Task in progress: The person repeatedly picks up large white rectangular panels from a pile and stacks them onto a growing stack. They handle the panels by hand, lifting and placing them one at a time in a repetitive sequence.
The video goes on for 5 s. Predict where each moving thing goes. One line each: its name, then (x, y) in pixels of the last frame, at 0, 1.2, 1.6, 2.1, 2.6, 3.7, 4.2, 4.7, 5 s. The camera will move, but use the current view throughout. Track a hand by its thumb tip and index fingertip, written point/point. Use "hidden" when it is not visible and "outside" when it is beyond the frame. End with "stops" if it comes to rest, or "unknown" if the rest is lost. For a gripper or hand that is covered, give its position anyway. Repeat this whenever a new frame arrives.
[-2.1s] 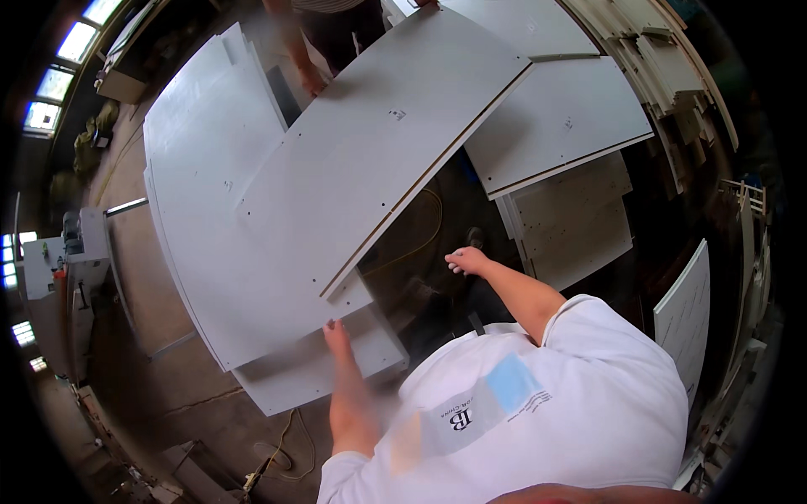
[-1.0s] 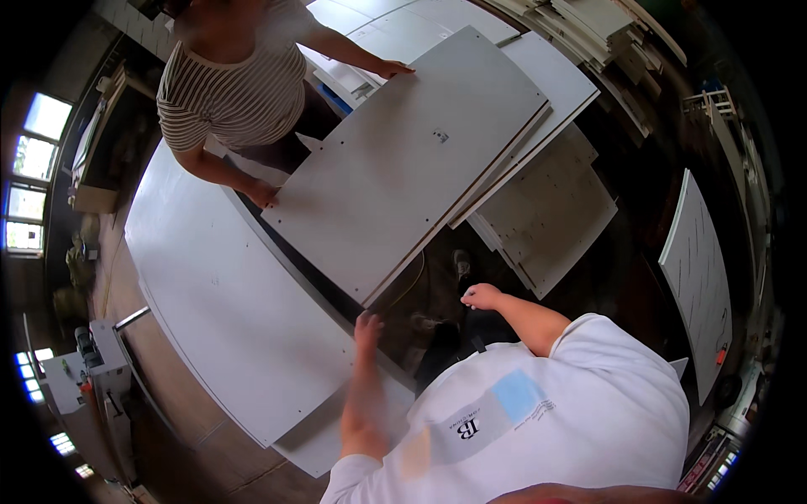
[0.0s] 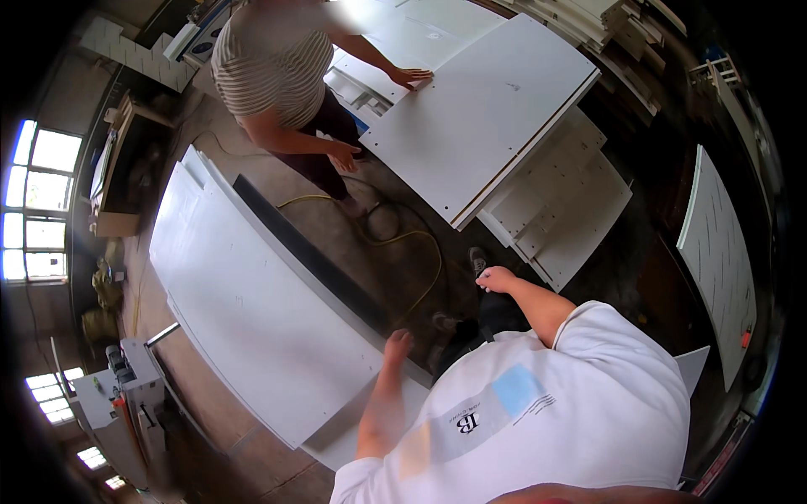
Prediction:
medium white grooved panel: (485, 113) (485, 113) (485, 113) (485, 113) (485, 113) (472, 101) (504, 98) stops
large white drilled panel: (246, 309) (246, 309) (246, 309) (246, 309) (246, 309) (246, 309) (246, 309) (274, 278) (273, 275)
left hand: (409, 333)/(409, 331) (413, 347)/(413, 344) (409, 345)/(409, 341) (426, 365)/(429, 365) (442, 283)/(448, 288) (456, 241)/(458, 249) (468, 305)/(473, 307) (444, 382)/(447, 380) (401, 381)/(407, 377)
right hand: (477, 283)/(481, 284) (481, 282)/(486, 284) (482, 275)/(486, 276) (471, 277)/(474, 277) (530, 198)/(533, 202) (520, 166)/(531, 176) (473, 234)/(480, 241) (385, 341)/(396, 337) (388, 332)/(395, 328)

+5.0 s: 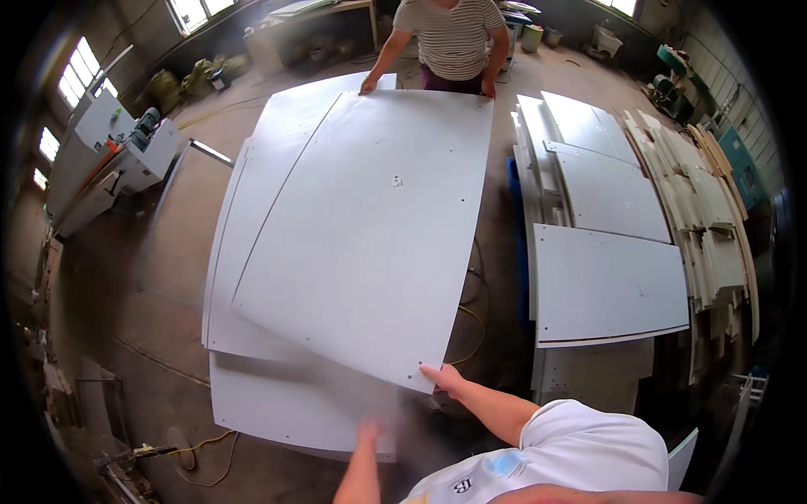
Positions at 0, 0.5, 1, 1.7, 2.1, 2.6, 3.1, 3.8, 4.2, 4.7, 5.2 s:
large white drilled panel: (372, 227) (452, 230) (519, 236) (616, 233) (609, 238) (607, 231) (611, 219) stops
large white drilled panel: (246, 233) (246, 233) (246, 233) (246, 233) (246, 233) (246, 233) (246, 233) (308, 268) (342, 251) (472, 235) (551, 218)
left hand: (374, 411)/(378, 412) (343, 337)/(354, 338) (464, 346)/(469, 348) (584, 358)/(580, 363) (480, 394)/(476, 396) (534, 392)/(530, 396) (449, 415)/(449, 418) (409, 467)/(411, 468) (386, 441)/(388, 441) (336, 355)/(346, 352) (404, 338)/(411, 340)
right hand: (424, 368)/(425, 369) (538, 364)/(537, 369) (608, 349)/(603, 355) (625, 342)/(623, 351) (581, 342)/(576, 356) (573, 323)/(570, 334) (607, 316)/(606, 320) (389, 350)/(398, 350) (436, 336)/(439, 338) (566, 308)/(566, 311) (613, 286)/(608, 295)

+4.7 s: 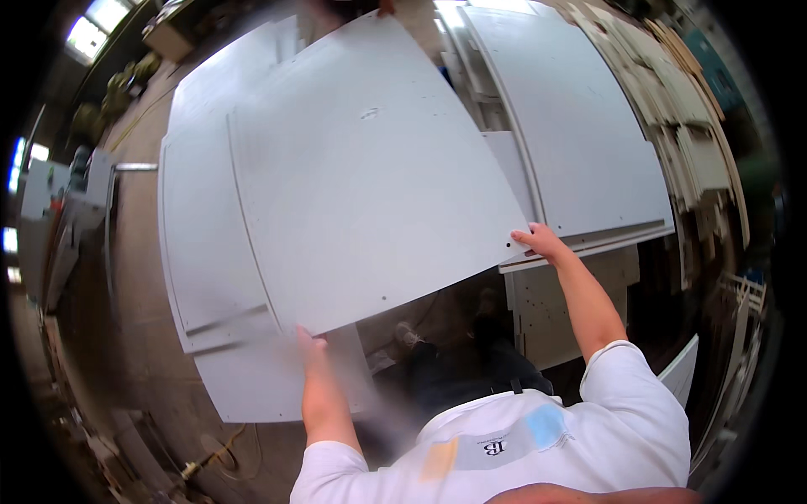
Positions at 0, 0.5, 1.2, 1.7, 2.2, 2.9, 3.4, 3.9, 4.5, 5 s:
large white drilled panel: (372, 176) (433, 139) (574, 130) (583, 133) (582, 129) (567, 113) stops
large white drilled panel: (208, 227) (208, 227) (208, 227) (208, 227) (208, 227) (208, 227) (208, 227) (254, 228) (318, 162) (411, 145)
left hand: (293, 324)/(304, 317) (342, 296)/(352, 296) (530, 268)/(531, 271) (474, 327)/(473, 330) (487, 335)/(486, 339) (408, 376)/(410, 377) (397, 406)/(400, 406) (419, 396)/(420, 397) (297, 314)/(311, 313) (310, 270)/(318, 271)
right hand: (516, 232)/(520, 233) (575, 197)/(572, 207) (584, 217)/(597, 206) (545, 238)/(556, 213) (523, 224)/(528, 199) (469, 325)/(471, 323) (367, 282)/(373, 280) (338, 281)/(345, 284) (467, 236)/(472, 241) (539, 233)/(539, 241)

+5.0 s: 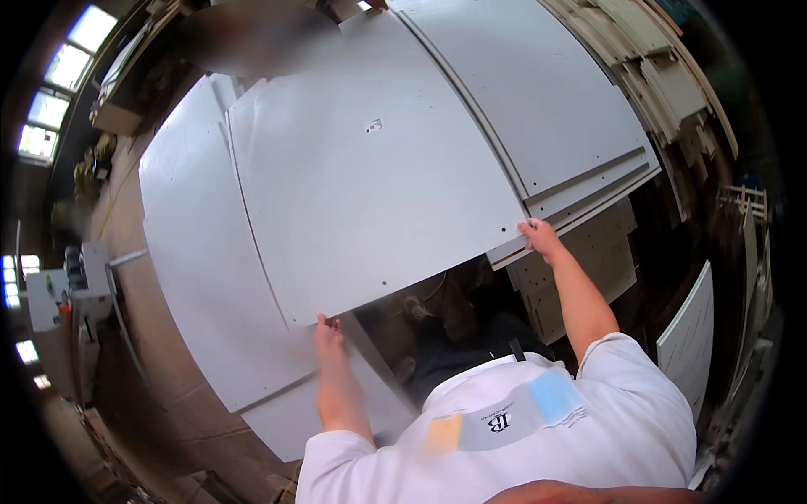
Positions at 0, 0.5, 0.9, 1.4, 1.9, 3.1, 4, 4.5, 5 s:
large white drilled panel: (372, 170) (506, 101) (551, 94) (548, 92) (533, 81) (525, 85) stops
large white drilled panel: (202, 252) (202, 252) (202, 252) (202, 252) (202, 252) (274, 326) (239, 287) (291, 295) (331, 268)
left hand: (318, 314)/(325, 313) (484, 242)/(493, 242) (509, 255)/(511, 260) (458, 295)/(458, 299) (481, 303)/(481, 306) (451, 422)/(455, 422) (433, 413)/(435, 414) (370, 413)/(376, 411) (350, 415)/(357, 410)
right hand: (520, 223)/(522, 230) (637, 144)/(635, 145) (549, 196)/(559, 180) (527, 198)/(539, 177) (530, 203)/(544, 180) (350, 348)/(350, 314) (349, 312)/(355, 309) (444, 304)/(450, 311) (520, 270)/(520, 282)

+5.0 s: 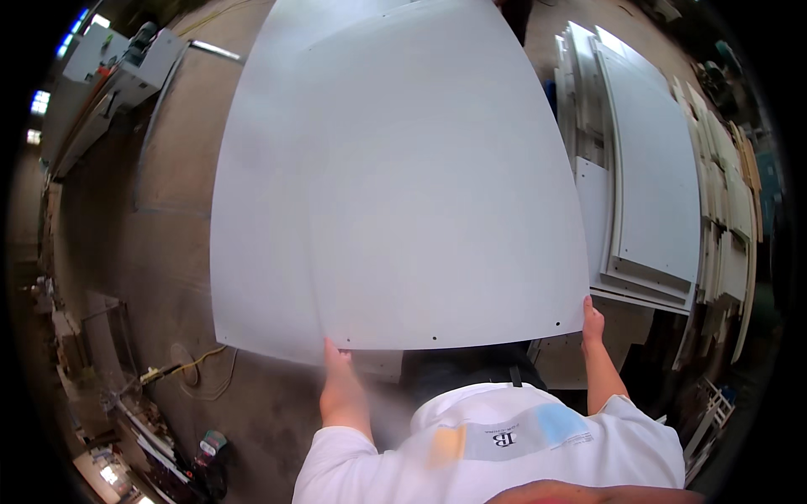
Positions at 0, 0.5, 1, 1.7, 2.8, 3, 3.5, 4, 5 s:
large white drilled panel: (441, 183) (517, 159) (628, 177) (652, 201) (654, 184) stops
long wide white panel: (258, 202) (258, 202) (258, 202) (258, 202) (258, 202) (258, 202) (258, 202) (308, 232) (457, 234)
left hand: (326, 335)/(334, 335) (360, 300)/(366, 299) (539, 311)/(537, 309) (534, 305)/(528, 304) (492, 331)/(488, 330) (461, 340)/(459, 340) (357, 371)/(358, 372) (336, 351)/(342, 351) (338, 358)/(351, 351)
right hand: (587, 297)/(577, 308) (629, 272)/(619, 275) (637, 276)/(626, 277) (601, 288)/(594, 295) (588, 305)/(582, 308) (559, 318)/(555, 322) (476, 352)/(475, 352) (497, 372)/(500, 371) (527, 382)/(512, 380)

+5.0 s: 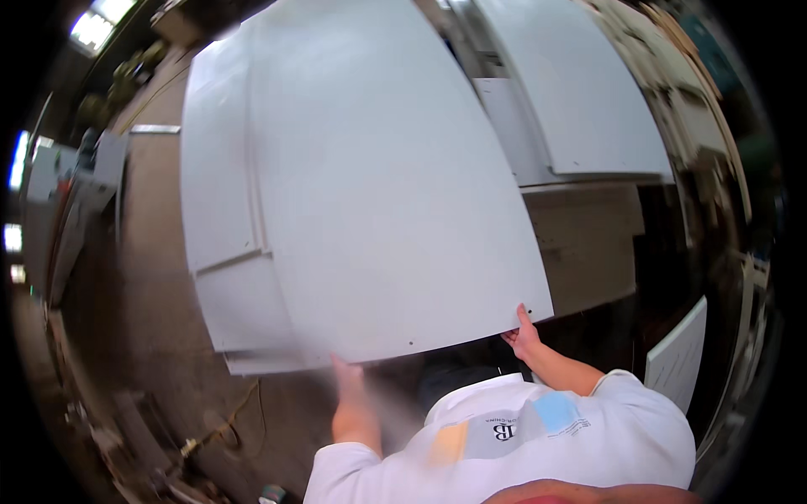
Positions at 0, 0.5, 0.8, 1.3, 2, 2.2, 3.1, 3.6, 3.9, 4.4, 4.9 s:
long wide white panel: (385, 183) (483, 152) (567, 153) (611, 162) (613, 164) (605, 152) (598, 126) stops
narrow white grooved panel: hidden (297, 132) (297, 132) (297, 132) (297, 132) (297, 132) (297, 132) (297, 132) (297, 132) (289, 146) (326, 141)
left hand: (331, 349)/(343, 339) (376, 330)/(388, 327) (488, 309)/(498, 312) (572, 326)/(567, 332) (489, 351)/(487, 356) (493, 343)/(491, 346) (382, 359)/(385, 361) (401, 291)/(404, 293) (376, 267)/(379, 270) (280, 254)/(267, 259) (312, 256)/(307, 255)
right hand: (522, 306)/(509, 313) (578, 291)/(566, 297) (646, 261)/(636, 266) (606, 277)/(591, 288) (611, 276)/(598, 282) (600, 288)/(592, 295) (476, 286)/(478, 287) (519, 261)/(521, 268) (496, 255)/(498, 261) (402, 234)/(410, 239) (391, 196)/(399, 208)

